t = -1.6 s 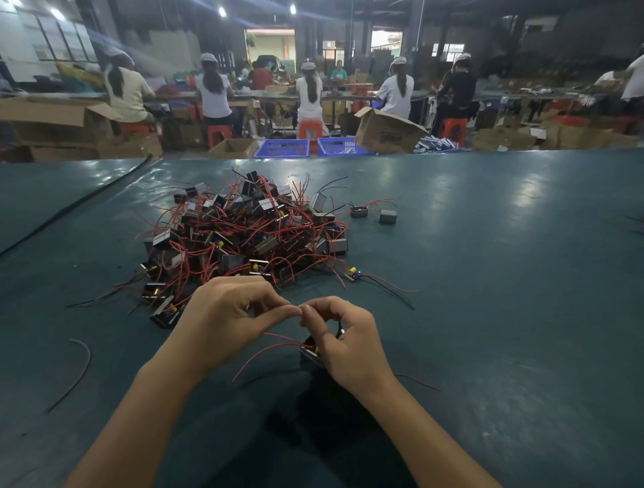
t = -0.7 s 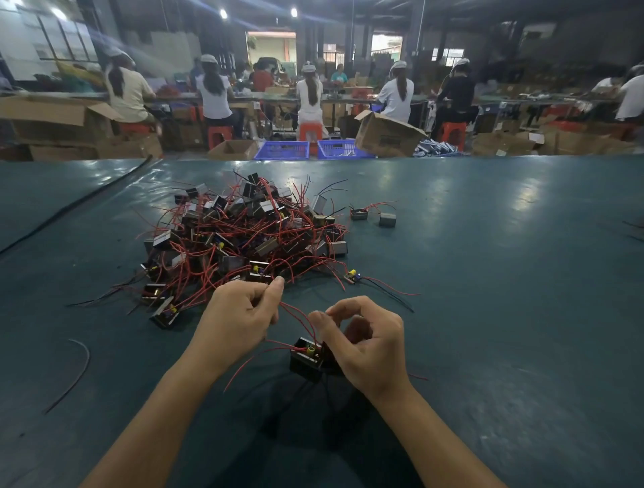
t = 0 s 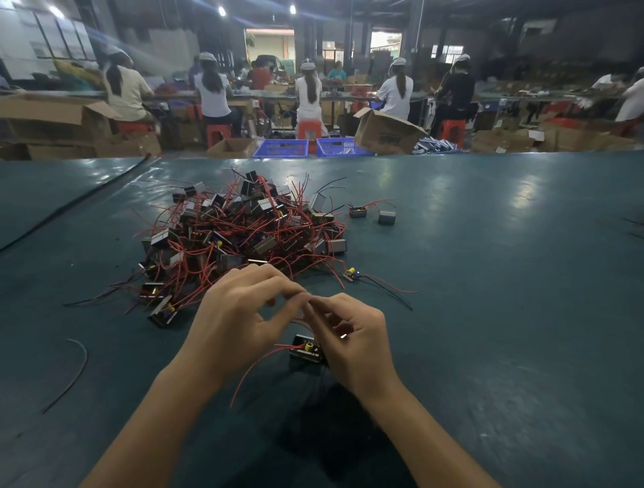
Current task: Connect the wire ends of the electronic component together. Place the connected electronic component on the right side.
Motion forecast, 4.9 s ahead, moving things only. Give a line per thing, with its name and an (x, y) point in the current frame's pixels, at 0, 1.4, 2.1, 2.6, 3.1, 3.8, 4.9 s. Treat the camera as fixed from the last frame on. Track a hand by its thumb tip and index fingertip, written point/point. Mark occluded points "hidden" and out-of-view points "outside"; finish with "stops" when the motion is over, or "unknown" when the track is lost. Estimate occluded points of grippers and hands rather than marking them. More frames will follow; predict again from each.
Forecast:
joined pair of black wired modules: (313, 349) (436, 258) (443, 261) stops
black module with red and black wires: hidden (257, 289) (255, 311) (298, 334) (300, 353) (292, 355) hidden
left hand: (306, 296)/(301, 297) (242, 285)/(254, 328) (262, 315)/(258, 292) (309, 338)/(311, 294) (308, 309)/(298, 325) (297, 289)/(305, 283) (278, 290)/(287, 292)
right hand: (306, 307)/(299, 300) (447, 219)/(443, 224) (321, 288)/(327, 261) (320, 306)/(330, 282) (329, 315)/(322, 285) (328, 297)/(328, 280) (326, 233)/(332, 225)

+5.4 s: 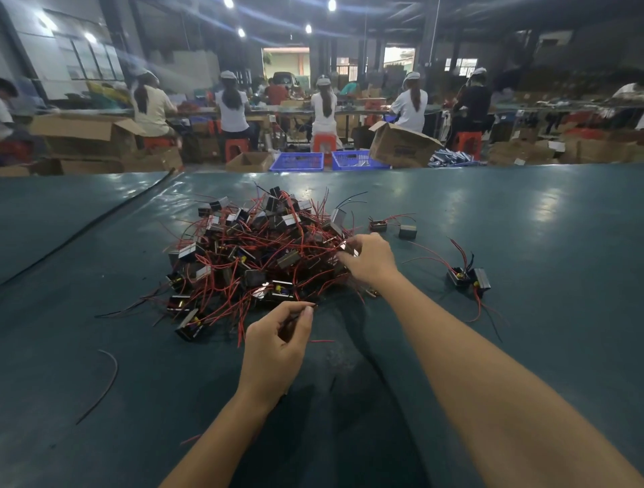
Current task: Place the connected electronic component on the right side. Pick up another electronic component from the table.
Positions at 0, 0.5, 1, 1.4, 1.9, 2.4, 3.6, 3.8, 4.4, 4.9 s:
black module with red and black wires: (348, 249) (408, 268) (403, 342) (413, 339) (387, 343) (390, 335) (380, 340) (380, 344) (362, 377) (354, 375)
left hand: (309, 310)/(317, 311) (312, 312)/(322, 314) (319, 311)/(330, 313) (322, 313)/(332, 315) (319, 311)/(330, 313) (317, 310)/(332, 309) (317, 299)/(331, 299) (330, 301)/(333, 306) (330, 305)/(344, 300) (338, 313)/(347, 315)
right hand: (338, 251)/(346, 245) (404, 253)/(403, 257) (390, 322)/(385, 327) (388, 314)/(392, 325) (362, 327)/(359, 306) (363, 315)/(360, 313) (353, 323)/(351, 328) (342, 328)/(341, 328) (347, 317)/(342, 317) (348, 317)/(348, 315)

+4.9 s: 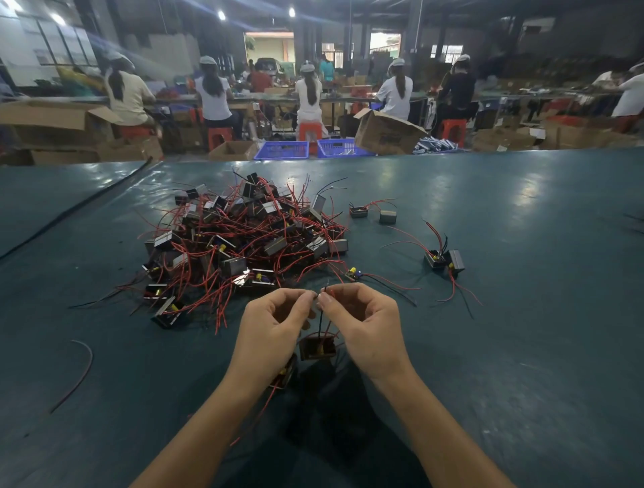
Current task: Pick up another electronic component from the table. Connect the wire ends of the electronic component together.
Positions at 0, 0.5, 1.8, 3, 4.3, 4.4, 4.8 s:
black module with red and black wires: (318, 348) (319, 354) (314, 363) (308, 368) (301, 363) (300, 363) (299, 371)
left hand: (311, 293)/(319, 295) (312, 291)/(321, 295) (319, 302)/(325, 306) (320, 304)/(325, 311) (317, 303)/(322, 309) (318, 306)/(324, 308) (319, 313)/(325, 313)
right hand: (320, 297)/(320, 295) (314, 303)/(320, 301) (321, 293)/(322, 299) (329, 293)/(327, 306) (322, 302)/(324, 313) (323, 303)/(325, 319) (324, 310)/(329, 327)

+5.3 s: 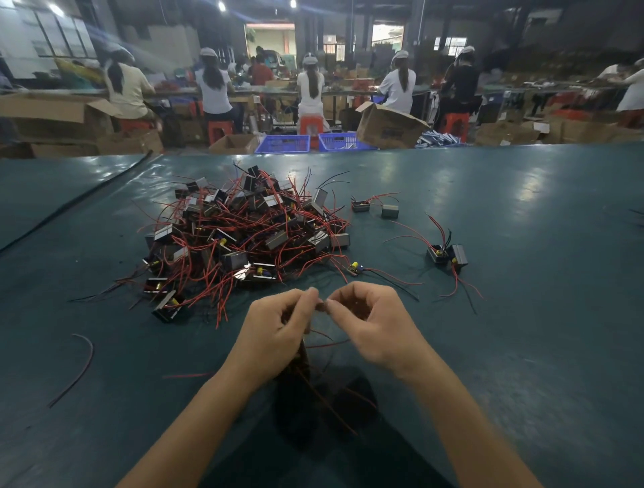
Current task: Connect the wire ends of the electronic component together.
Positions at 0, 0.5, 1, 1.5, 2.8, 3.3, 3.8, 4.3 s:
black module with red and black wires: (300, 359) (295, 353) (298, 358) hidden (297, 327) (285, 320) (289, 321) (294, 340)
left hand: (320, 290)/(323, 319) (318, 293)/(319, 326) (323, 304)/(325, 317) (323, 302)/(320, 311) (324, 315)/(323, 316) (318, 302)/(320, 302) (319, 301)/(321, 305) (310, 293)/(322, 299)
right hand: (322, 302)/(323, 311) (319, 306)/(318, 309) (322, 311)/(325, 318) (323, 311)/(329, 322) (332, 311)/(331, 329) (324, 292)/(325, 311) (329, 292)/(326, 319) (323, 294)/(320, 288)

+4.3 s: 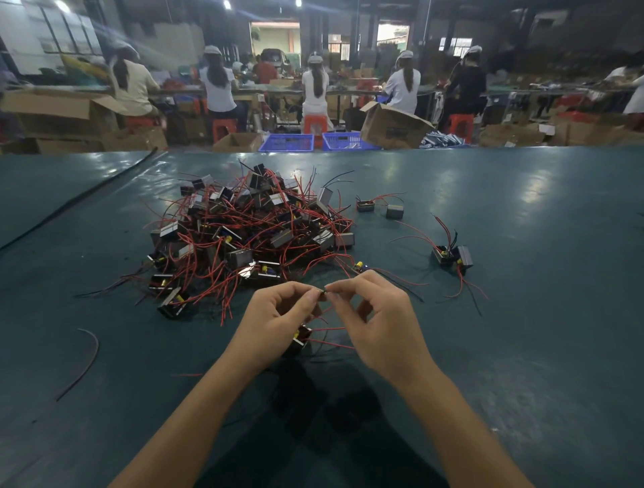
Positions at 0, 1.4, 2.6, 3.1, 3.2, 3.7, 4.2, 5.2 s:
black module with red and black wires: (299, 339) (297, 324) (304, 341) (306, 343) (306, 344) (309, 346) (314, 346) (310, 350)
left hand: (315, 292)/(327, 298) (330, 314)/(334, 311) (301, 306)/(301, 296) (305, 312)/(308, 280) (295, 289)/(307, 281) (311, 308)/(321, 296) (312, 299)/(317, 283) (316, 296)/(324, 297)
right hand: (329, 293)/(325, 287) (331, 308)/(330, 328) (345, 293)/(342, 287) (330, 298)/(330, 286) (326, 299)/(329, 287) (325, 299)/(335, 283) (330, 296)/(334, 284) (322, 301)/(323, 286)

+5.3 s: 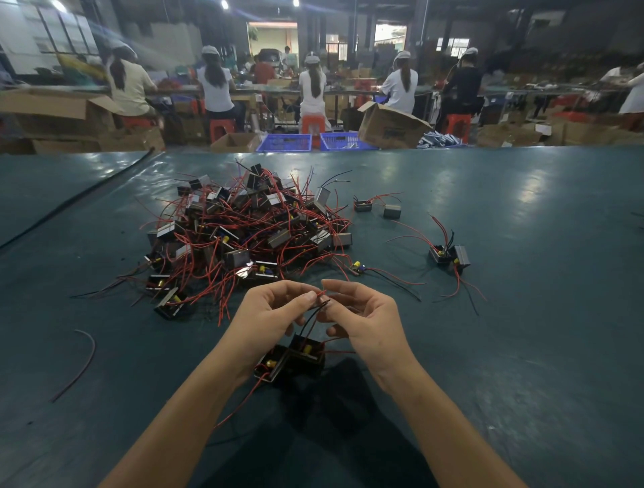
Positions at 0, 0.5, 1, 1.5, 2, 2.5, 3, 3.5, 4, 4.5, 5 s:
black module with red and black wires: (271, 364) (270, 365) (269, 367) (267, 367) (268, 368) (265, 373) (259, 375) stops
black module with red and black wires: (307, 350) (307, 351) (308, 349) (303, 352) (298, 349) stops
left hand: (312, 294)/(321, 296) (312, 296)/(322, 298) (314, 298)/(326, 300) (317, 309)/(324, 300) (321, 304)/(319, 296) (319, 315)/(318, 302) (319, 317)/(319, 301) (324, 322)/(324, 303) (319, 319)/(320, 294) (319, 314)/(314, 290) (316, 302)/(326, 307)
right hand: (319, 299)/(319, 284) (323, 301)/(318, 287) (319, 296)/(318, 297) (318, 296)/(320, 307) (323, 305)/(324, 301) (322, 298)/(323, 306) (320, 298)/(323, 313) (323, 304)/(327, 324) (328, 298)/(327, 302) (321, 307)/(322, 311) (321, 307)/(319, 306)

